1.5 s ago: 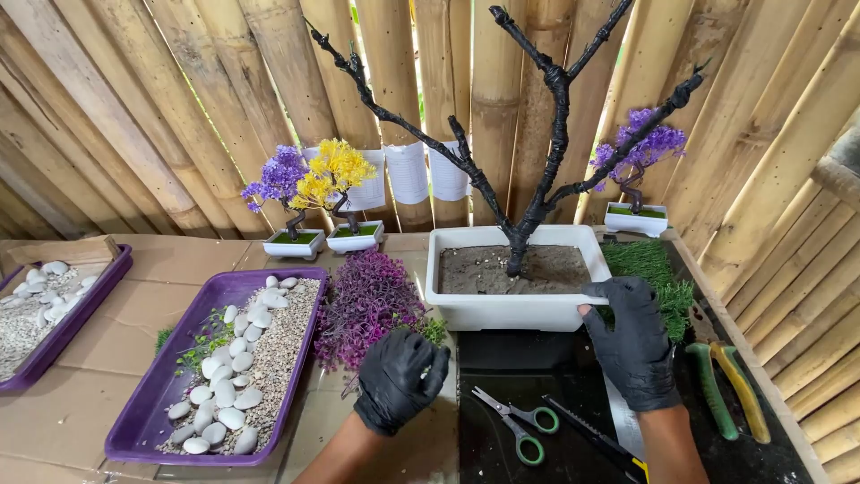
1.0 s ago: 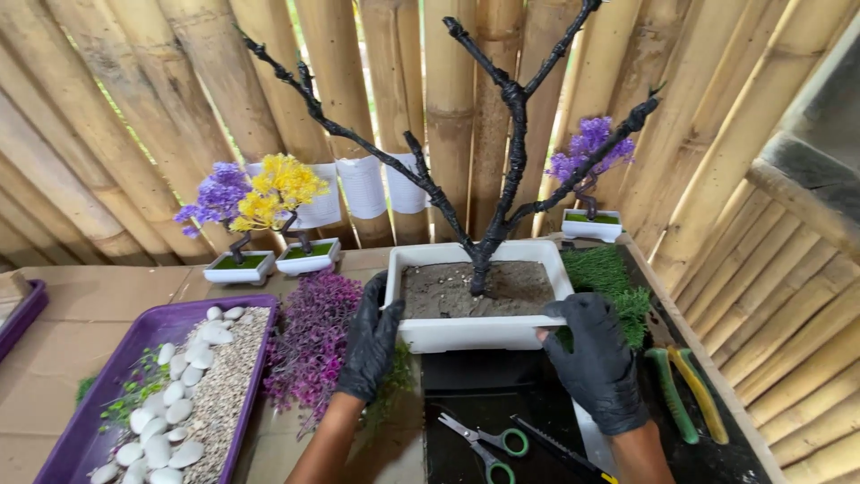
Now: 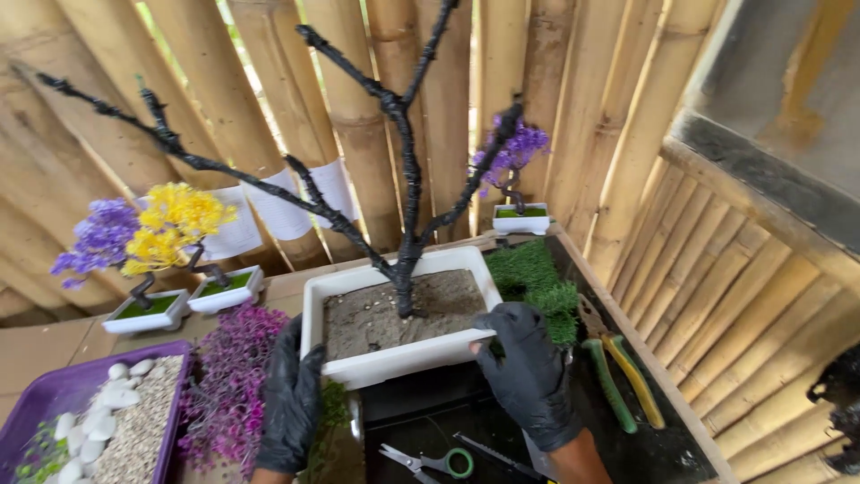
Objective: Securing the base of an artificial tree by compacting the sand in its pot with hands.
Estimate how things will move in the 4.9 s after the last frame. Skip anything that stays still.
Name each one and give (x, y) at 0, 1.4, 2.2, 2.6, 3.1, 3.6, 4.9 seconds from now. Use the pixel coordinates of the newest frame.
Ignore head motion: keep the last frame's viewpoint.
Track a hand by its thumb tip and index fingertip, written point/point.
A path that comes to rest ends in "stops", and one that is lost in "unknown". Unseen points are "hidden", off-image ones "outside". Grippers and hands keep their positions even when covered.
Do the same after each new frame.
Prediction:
left hand: (315, 346)/(303, 315) (323, 349)/(285, 325) (300, 346)/(290, 311) (339, 350)/(342, 344) (374, 330)/(363, 326) (371, 332)/(367, 328) (387, 331)/(400, 291)
right hand: (477, 346)/(479, 318) (526, 324)/(527, 306) (494, 332)/(498, 317) (487, 334)/(490, 319) (484, 337)/(487, 321) (474, 356)/(486, 308) (402, 366)/(405, 287)

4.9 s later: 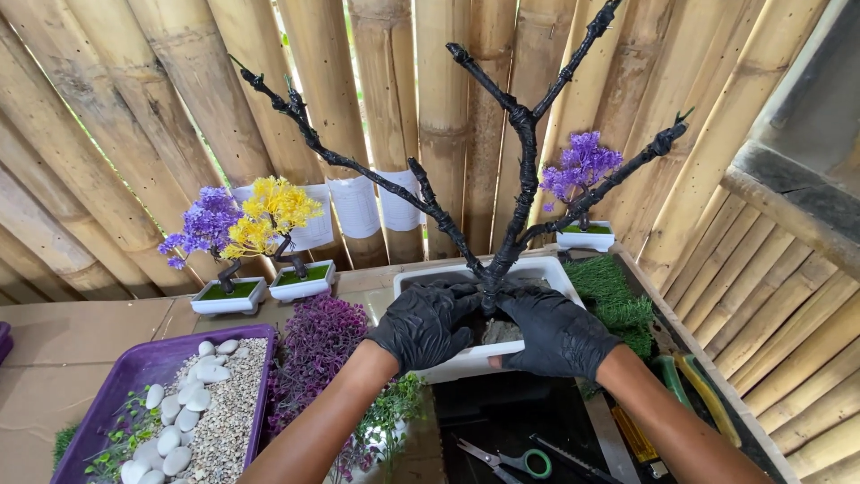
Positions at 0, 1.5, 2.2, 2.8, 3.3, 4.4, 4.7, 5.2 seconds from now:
small piece of artificial grass: (626, 323) (626, 323) (626, 323) (626, 323) (626, 323) hidden hidden (723, 265)
left hand: (478, 331)/(488, 293) (473, 327)/(459, 306) (471, 320)/(451, 320) (469, 328)/(471, 317) (468, 331)/(467, 326) outside outside outside
right hand: (492, 365)/(492, 290) (494, 367)/(503, 297) (495, 364)/(501, 302) (496, 358)/(496, 306) (490, 374)/(491, 319) (619, 280)/(605, 272) (620, 328)/(618, 317) (710, 290)/(722, 289)

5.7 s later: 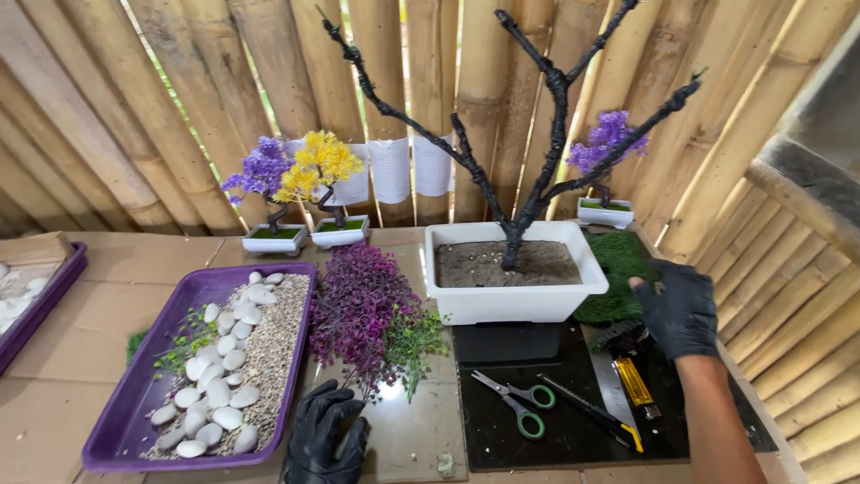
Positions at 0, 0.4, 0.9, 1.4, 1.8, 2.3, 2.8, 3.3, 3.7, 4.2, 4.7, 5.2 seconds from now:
green-handled scissors: (512, 397) (512, 397) (510, 393) (498, 387) (490, 376) (492, 393) (489, 382) (492, 375) stops
left hand: (360, 420)/(358, 403) (336, 418)/(345, 423) (437, 436)/(439, 404) (479, 286)/(482, 272) (530, 300)/(497, 276) (526, 299)/(506, 259) (515, 301)/(501, 259) (513, 305)/(507, 256) (514, 303)/(507, 257) (511, 307)/(503, 262) stops
right hand: (632, 280)/(648, 263) (589, 315)/(589, 299) (518, 399)/(511, 381) (505, 400)/(507, 387) (501, 390)/(498, 372) (510, 408)/(495, 383) (515, 393)/(489, 367) (533, 262)/(534, 251) (520, 269)/(526, 263) (516, 263)/(524, 259) stops

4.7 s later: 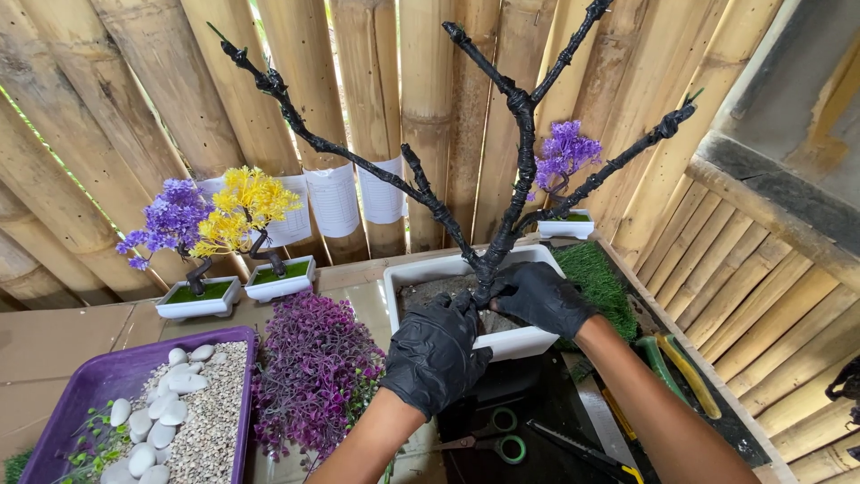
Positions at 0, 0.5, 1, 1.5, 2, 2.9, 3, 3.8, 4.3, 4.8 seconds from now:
left hand: (491, 359)/(474, 308) (488, 360)/(473, 308) (481, 357)/(472, 307) (482, 360)/(473, 311) (486, 352)/(472, 300) (496, 354)/(471, 293) (491, 349)/(467, 299) (493, 341)/(475, 321) (495, 346)/(487, 290) (488, 347)/(477, 288)
right hand: (488, 305)/(492, 290) (487, 307)/(494, 295) (492, 309)/(503, 303) (509, 313)/(516, 313) (637, 279)/(637, 288) (532, 267)/(529, 257) (520, 262)/(515, 250) (520, 266)/(511, 256) (520, 270)/(513, 261) (514, 270)/(509, 257)

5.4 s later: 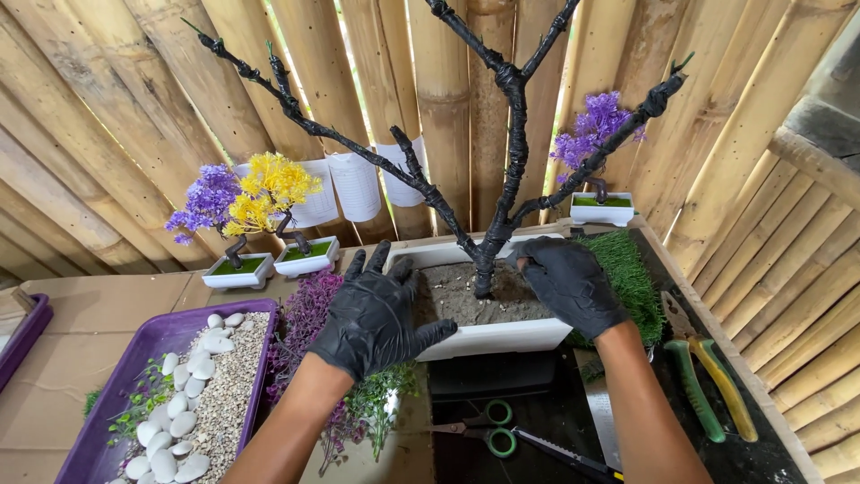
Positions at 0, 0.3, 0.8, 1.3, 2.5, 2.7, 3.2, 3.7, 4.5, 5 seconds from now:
left hand: (450, 333)/(416, 275) (441, 300)/(426, 259) (430, 278)/(427, 254) (440, 279)/(438, 262) (447, 290)/(444, 279) (433, 277)/(434, 265) (436, 281)/(437, 273) (443, 296)/(445, 266) (471, 294)/(473, 272) (461, 299)/(461, 275)

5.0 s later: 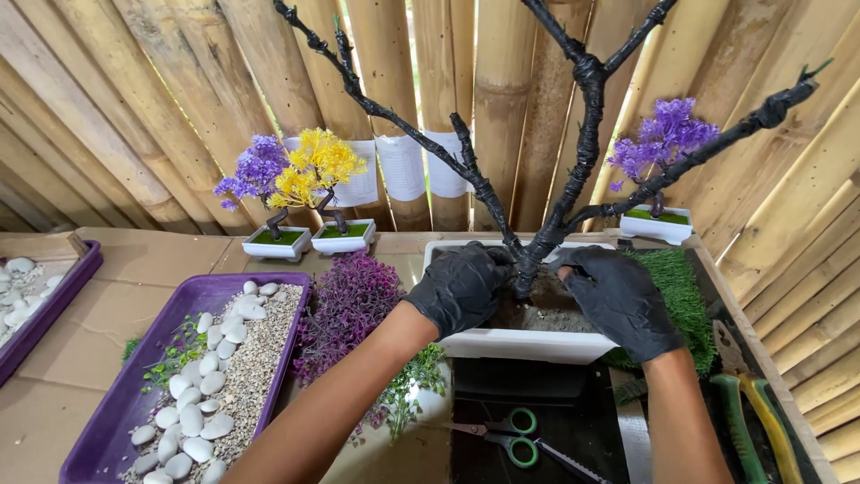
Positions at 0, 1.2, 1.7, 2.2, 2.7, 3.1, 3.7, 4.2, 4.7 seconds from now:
left hand: (503, 302)/(505, 277) (503, 306)/(505, 276) (499, 312)/(494, 290) (484, 302)/(478, 288) (488, 297)/(477, 293) (472, 254)/(464, 240) (468, 286)/(458, 275) (477, 284)/(471, 251) (482, 290)/(477, 251)

